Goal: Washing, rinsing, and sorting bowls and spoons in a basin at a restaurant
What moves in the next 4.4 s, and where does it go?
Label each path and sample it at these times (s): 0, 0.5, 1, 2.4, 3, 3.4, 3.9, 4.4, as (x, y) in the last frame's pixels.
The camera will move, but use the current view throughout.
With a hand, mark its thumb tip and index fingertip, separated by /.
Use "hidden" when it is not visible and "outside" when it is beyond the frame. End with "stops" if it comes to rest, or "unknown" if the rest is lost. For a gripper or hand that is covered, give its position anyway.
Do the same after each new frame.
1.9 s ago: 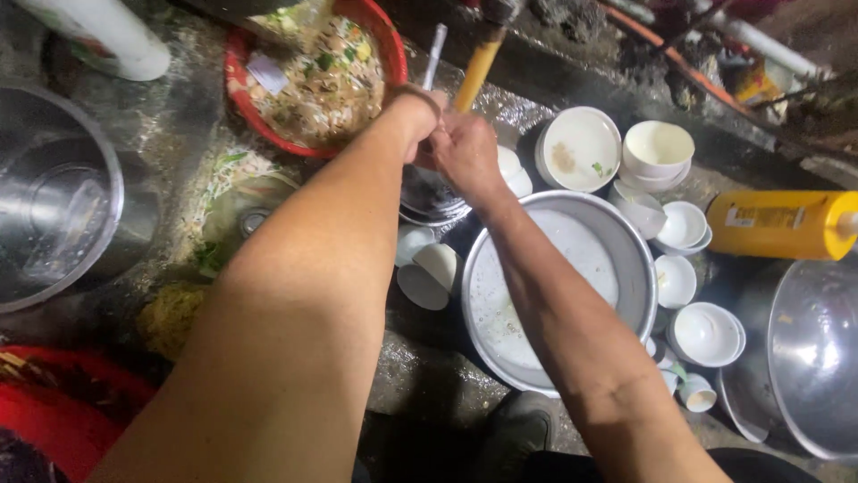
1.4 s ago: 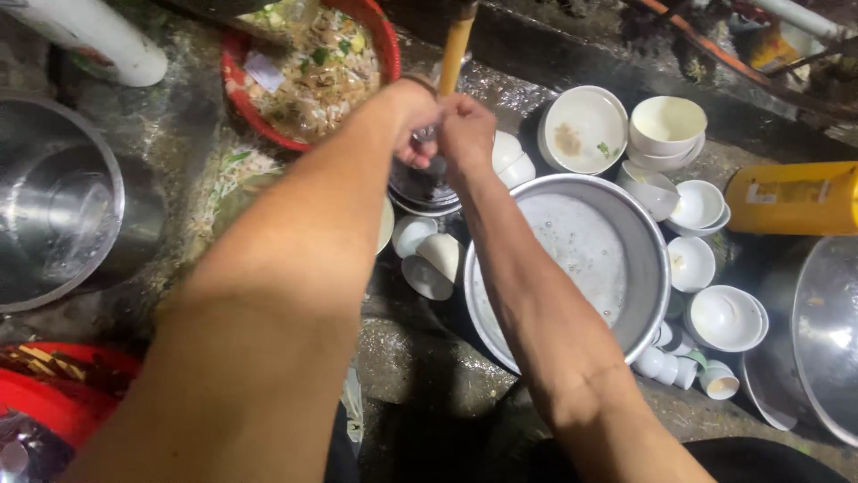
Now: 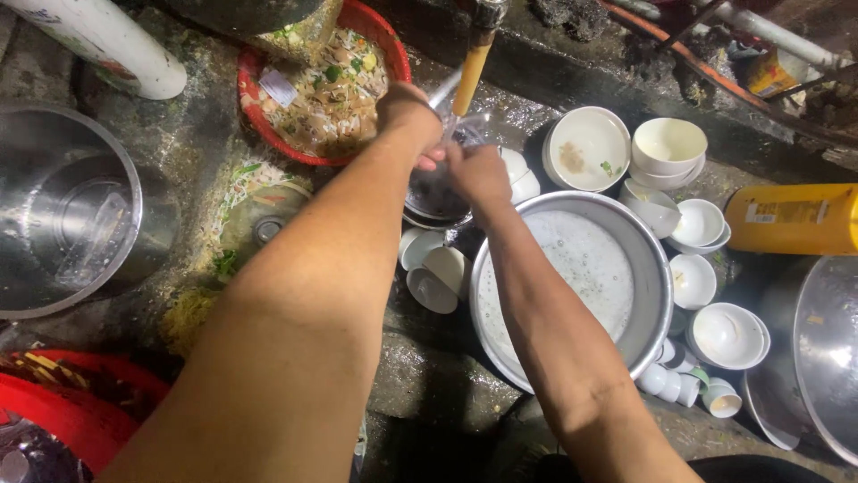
bunch of metal spoons: (445, 118) (455, 140) (438, 109) (445, 142) (454, 147) (457, 155) (431, 157) (395, 130)
left hand: (439, 130)/(427, 124) (451, 130)/(444, 136) (443, 119)/(432, 128) (445, 111)/(455, 106) (465, 121)/(449, 107) (468, 123)/(439, 127) (454, 134)/(442, 124) (392, 134)/(383, 106)
right hand: (444, 145)/(449, 167) (463, 102)/(458, 128) (444, 95)/(436, 102) (450, 121)/(444, 129) (470, 139)/(464, 145) (467, 151)/(465, 150) (443, 155)/(440, 150) (415, 194)/(436, 177)

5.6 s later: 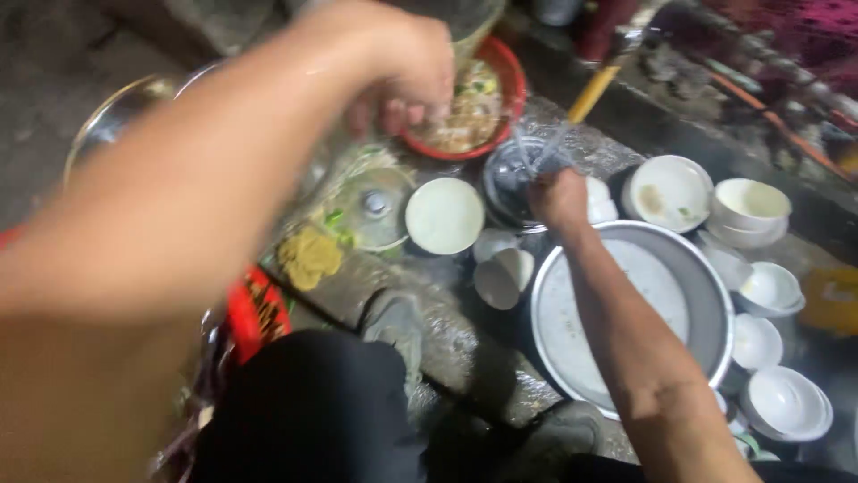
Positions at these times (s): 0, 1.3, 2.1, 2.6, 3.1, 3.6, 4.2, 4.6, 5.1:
bunch of metal spoons: (539, 164) (529, 175) (514, 146) (530, 155) (545, 150) (554, 146) (556, 147) (545, 150) (541, 150)
left hand: (429, 114)/(406, 127) (531, 171)/(529, 169) (526, 133)/(507, 137) (553, 139)/(537, 138) (542, 130)/(536, 120) (550, 133)/(546, 125) (559, 137)/(550, 134) (550, 135)/(545, 146) (549, 146)/(537, 138)
right hand: (530, 186)/(540, 193) (550, 166)/(542, 170) (563, 176)/(563, 169) (549, 149)/(541, 146) (553, 155)/(548, 162) (563, 159)/(554, 164) (560, 159)/(551, 167) (555, 153)/(551, 164) (545, 165)/(544, 165)

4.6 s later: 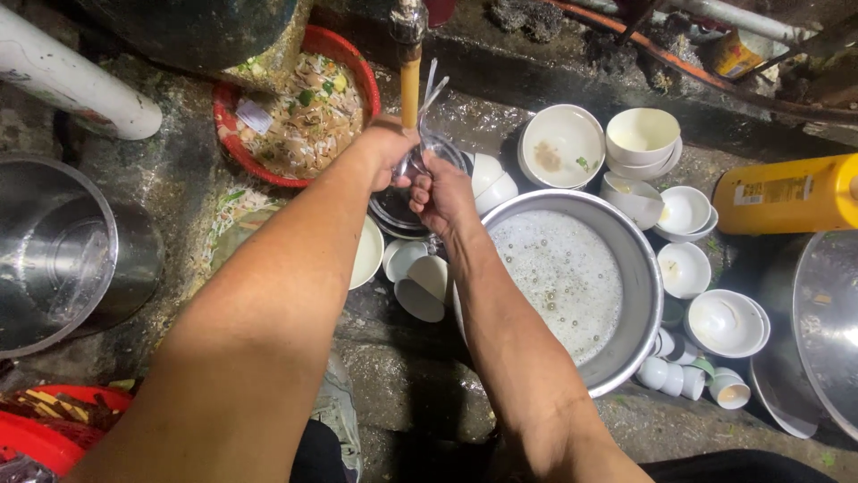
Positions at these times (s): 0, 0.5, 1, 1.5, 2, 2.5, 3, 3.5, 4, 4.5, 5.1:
bunch of metal spoons: (416, 150) (412, 151) (405, 159) (41, 440) outside hidden hidden hidden hidden hidden hidden
bunch of metal spoons: hidden hidden hidden hidden hidden hidden (462, 179) (424, 152) (438, 161) (424, 180) (424, 177)
left hand: (414, 133)/(416, 143) (419, 144)/(406, 137) (410, 130)/(403, 130) (34, 416)/(46, 441) outside (330, 157)/(333, 158) (385, 189)/(368, 172) (414, 135)/(387, 142) (431, 135)/(423, 131) (420, 135)/(426, 124) (424, 134)/(423, 117)
right hand: (426, 151)/(426, 164) (420, 168)/(419, 169) (405, 199)/(415, 184) (425, 209)/(434, 204) (432, 210)/(438, 197) (423, 209)/(429, 196) (426, 197)/(431, 194) (422, 185)/(419, 182) (430, 169)/(425, 180) (418, 158)/(412, 168) (418, 150)/(419, 165)

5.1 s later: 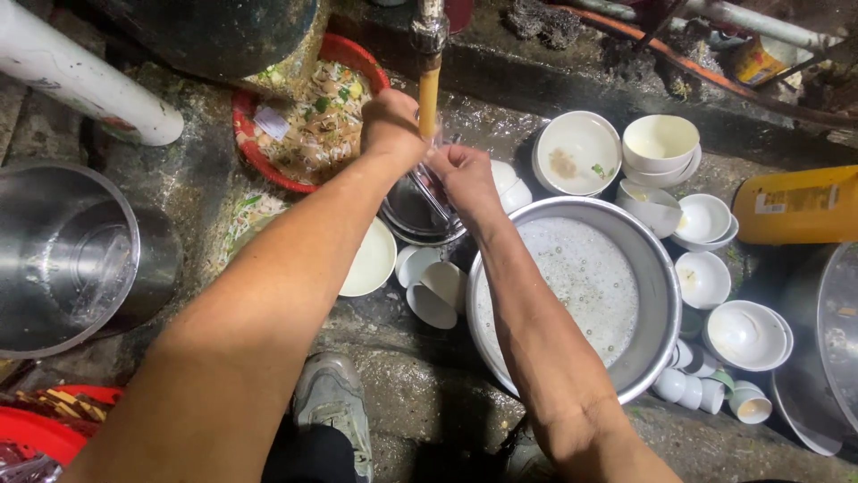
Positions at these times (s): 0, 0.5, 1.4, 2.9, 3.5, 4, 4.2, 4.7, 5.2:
bunch of metal spoons: (432, 181) (438, 180) (435, 167) (437, 154) (444, 152) (445, 155) (453, 150) (464, 145) (459, 152)
left hand: (431, 138)/(431, 122) (437, 144)/(430, 131) (429, 153)/(426, 142) (419, 141)/(418, 137) (430, 151)/(417, 134) (425, 151)/(415, 144) (432, 150)/(422, 134) (435, 156)/(425, 145) (432, 146)/(431, 137)
right hand: (425, 154)/(426, 169) (437, 151)/(434, 167) (428, 165)/(429, 184) (427, 164)/(433, 180) (429, 159)/(434, 179) (433, 168)/(439, 183) (437, 164)/(444, 178) (453, 158)/(457, 169) (440, 162)/(451, 172)

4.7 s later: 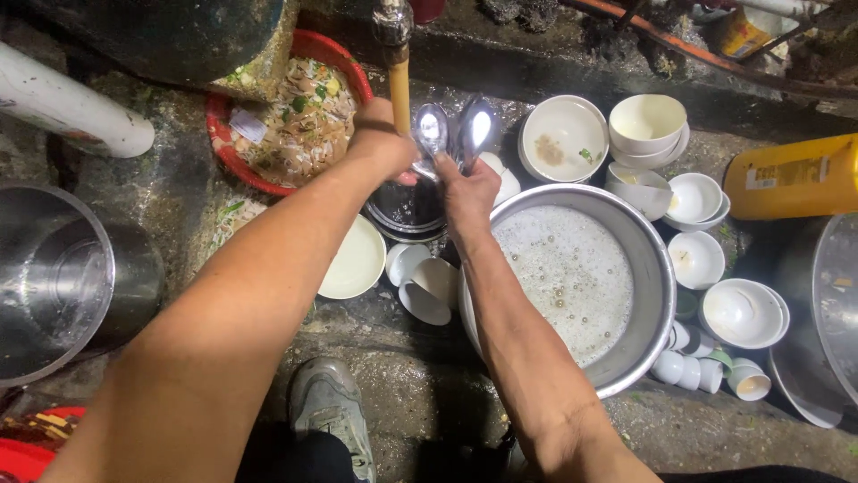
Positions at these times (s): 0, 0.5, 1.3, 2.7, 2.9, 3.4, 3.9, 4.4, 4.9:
bunch of metal spoons: (449, 138) (444, 146) (419, 174) (412, 169) (394, 156) (105, 286) outside hidden hidden
bunch of metal spoons: hidden hidden hidden hidden hidden hidden (424, 153) (447, 148) (434, 157)
left hand: (420, 152)/(409, 140) (416, 141)/(415, 131) (405, 166)/(418, 106) (428, 154)/(417, 141) (411, 156)/(405, 139) (124, 293)/(78, 302) outside (209, 220)/(196, 217) (420, 127)/(412, 129)
right hand: (439, 152)/(444, 163) (425, 157)/(437, 167) (402, 180)/(411, 185) (451, 155)/(445, 160) (421, 178)/(429, 177) (416, 201)/(420, 191) (420, 170)/(427, 171) (447, 159)/(457, 168) (439, 173)/(437, 179)

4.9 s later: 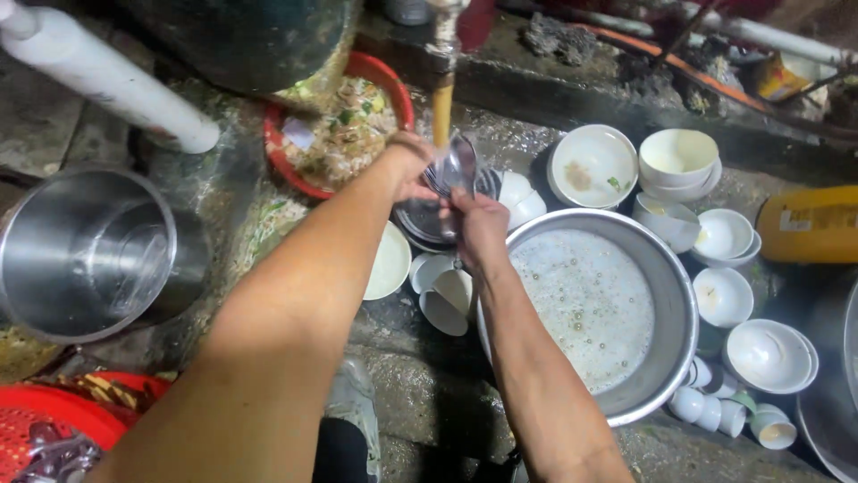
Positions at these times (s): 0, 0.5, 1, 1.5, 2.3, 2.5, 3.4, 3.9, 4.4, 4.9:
bunch of metal spoons: (453, 177) (409, 169) (433, 182) (425, 184) (444, 180) (428, 171) (439, 180) (435, 184) (439, 187) (448, 180)
left hand: (442, 149)/(435, 150) (394, 125)/(394, 120) (438, 124)/(430, 125) (437, 127)/(431, 133) (445, 150)/(434, 140) (422, 126)/(424, 132) (438, 165)/(427, 150) (443, 152)/(433, 147) (434, 158)/(429, 149) (444, 154)/(446, 154)
right hand: (456, 192)/(454, 197) (438, 192)/(443, 202) (442, 162)/(435, 177) (427, 157)/(427, 172) (443, 164)/(440, 176) (431, 173)/(437, 194) (444, 174)/(439, 189) (440, 171)/(436, 179) (450, 160)/(441, 186) (449, 170)/(447, 185)

